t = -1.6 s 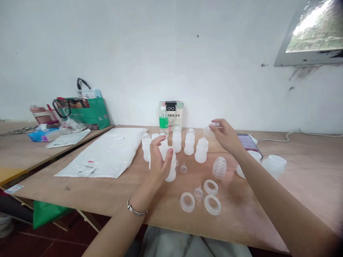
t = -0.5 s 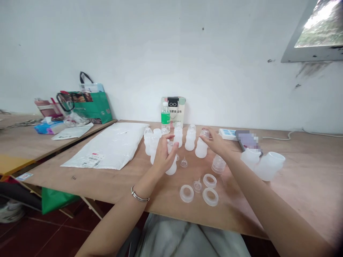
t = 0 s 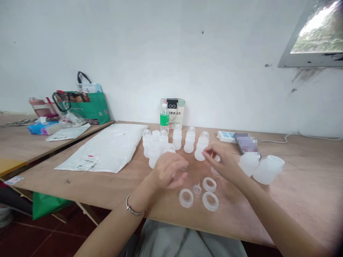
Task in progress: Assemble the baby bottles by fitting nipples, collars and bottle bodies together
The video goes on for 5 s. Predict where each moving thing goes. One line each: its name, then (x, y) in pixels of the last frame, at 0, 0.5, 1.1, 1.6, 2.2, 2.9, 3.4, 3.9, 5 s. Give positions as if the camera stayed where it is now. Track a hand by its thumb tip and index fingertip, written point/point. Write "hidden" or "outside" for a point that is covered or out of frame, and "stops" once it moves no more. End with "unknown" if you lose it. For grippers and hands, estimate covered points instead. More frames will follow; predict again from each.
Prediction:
translucent collar ring: (186, 198) (188, 198) (204, 108) (199, 146) (206, 138) (199, 128) (196, 125) (205, 128) (212, 129)
clear silicone nipple: (197, 189) (199, 185) (217, 109) (210, 143) (211, 137) (200, 126) (198, 122) (206, 124) (214, 125)
left hand: (187, 172)/(188, 166) (195, 209)/(189, 190) (208, 113)/(205, 104) (202, 161)/(199, 142) (210, 155)/(208, 140) (197, 128)/(194, 132) (196, 125)/(193, 131) (204, 121)/(196, 126) (203, 128)/(200, 132)
right hand: (204, 154)/(204, 154) (198, 183)/(197, 184) (206, 116)/(209, 110) (207, 156)/(203, 151) (211, 149)/(209, 128) (197, 132)/(194, 120) (197, 124)/(188, 123) (207, 128)/(197, 122) (221, 136)/(203, 124)

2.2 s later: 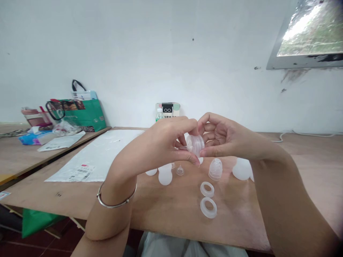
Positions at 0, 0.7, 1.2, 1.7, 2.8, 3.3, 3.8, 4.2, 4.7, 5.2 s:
translucent collar ring: (195, 144) (189, 134) (185, 132) (193, 134) (199, 136) (198, 131) (189, 125) (193, 128) (191, 128) (189, 144)
clear silicone nipple: (198, 143) (188, 132) (184, 130) (190, 132) (196, 133) (193, 128) (180, 124) (184, 126) (182, 126) (185, 138)
frosted baby bottle body: (242, 168) (242, 168) (242, 168) (242, 168) (242, 168) (242, 168) (242, 168) (242, 167) (228, 152) (195, 162)
left hand: (201, 161)/(198, 146) (187, 134)/(184, 138) (184, 132)/(181, 137) (191, 127)/(184, 133) (189, 135)/(185, 139) (190, 138)/(192, 127) (192, 132)/(198, 120) (193, 134)/(197, 123) (191, 135)/(197, 122) (191, 148)/(194, 141)
right hand: (201, 156)/(199, 134) (188, 138)/(185, 125) (186, 130)/(178, 130) (195, 135)/(186, 128) (209, 142)/(192, 130) (204, 134)/(190, 125) (224, 112)/(214, 117) (238, 160)/(244, 157) (237, 142)/(233, 134) (188, 166)/(201, 138)

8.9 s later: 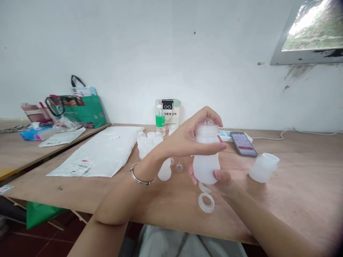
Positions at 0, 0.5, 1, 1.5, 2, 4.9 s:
translucent collar ring: (207, 131) (211, 124) (202, 143) (198, 149) (203, 147) (227, 141)
clear silicone nipple: (207, 122) (213, 113) (209, 138) (207, 146) (212, 144) (229, 136)
frosted baby bottle body: (206, 163) (207, 148) (183, 158) (176, 158) (182, 157) (223, 151)
clear dome cap: hidden hidden (212, 153) (214, 145) (215, 144) (229, 134)
left hand: (231, 148)/(224, 127) (226, 137)/(211, 110) (209, 161)/(201, 140) (197, 166)/(197, 143) (203, 162)/(204, 122) unknown
right hand: (214, 172)/(190, 162) (204, 152)/(200, 142) (214, 156)/(214, 150) (213, 149)/(206, 138) (211, 150)/(205, 138) unknown

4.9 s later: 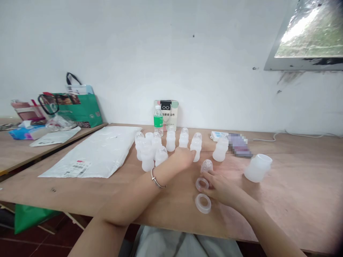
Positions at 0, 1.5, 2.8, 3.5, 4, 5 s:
translucent collar ring: hidden (196, 150) (196, 162) (192, 153) (189, 148) (190, 149)
clear silicone nipple: hidden (195, 150) (196, 159) (196, 149) (194, 146) (184, 147)
frosted baby bottle body: (257, 168) (257, 168) (257, 168) (257, 168) (235, 165) (199, 160)

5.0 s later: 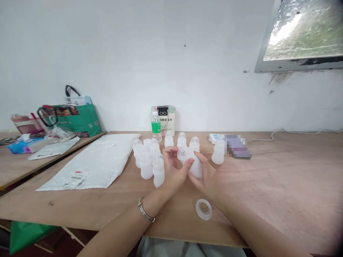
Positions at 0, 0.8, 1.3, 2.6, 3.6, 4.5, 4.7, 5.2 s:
clear silicone nipple: (181, 152) (182, 149) (186, 149) (190, 150) hidden (185, 149) stops
frosted baby bottle body: (195, 165) (195, 172) (199, 176) (195, 178) hidden (197, 174) (195, 176) (196, 177)
clear dome cap: hidden hidden hidden hidden hidden (171, 146) (182, 151) (183, 151)
left hand: (192, 159)/(178, 152) (189, 155)/(182, 154) (187, 155)/(193, 146) (185, 157)/(186, 157) (208, 175)/(209, 169) (167, 146)/(166, 142) (181, 152)/(182, 145) (195, 166)/(182, 145)
right hand: (188, 170)/(192, 153) (188, 172)/(188, 156) (193, 169)/(187, 163) (190, 174)/(193, 157) unknown

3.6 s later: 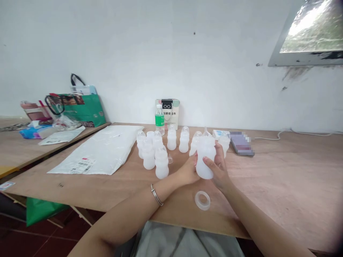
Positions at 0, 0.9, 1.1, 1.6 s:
clear dome cap: hidden (174, 138) (185, 144) (186, 144)
left hand: (209, 168)/(211, 163) (170, 138)/(170, 134) (184, 145)/(185, 137) (197, 158)/(185, 138)

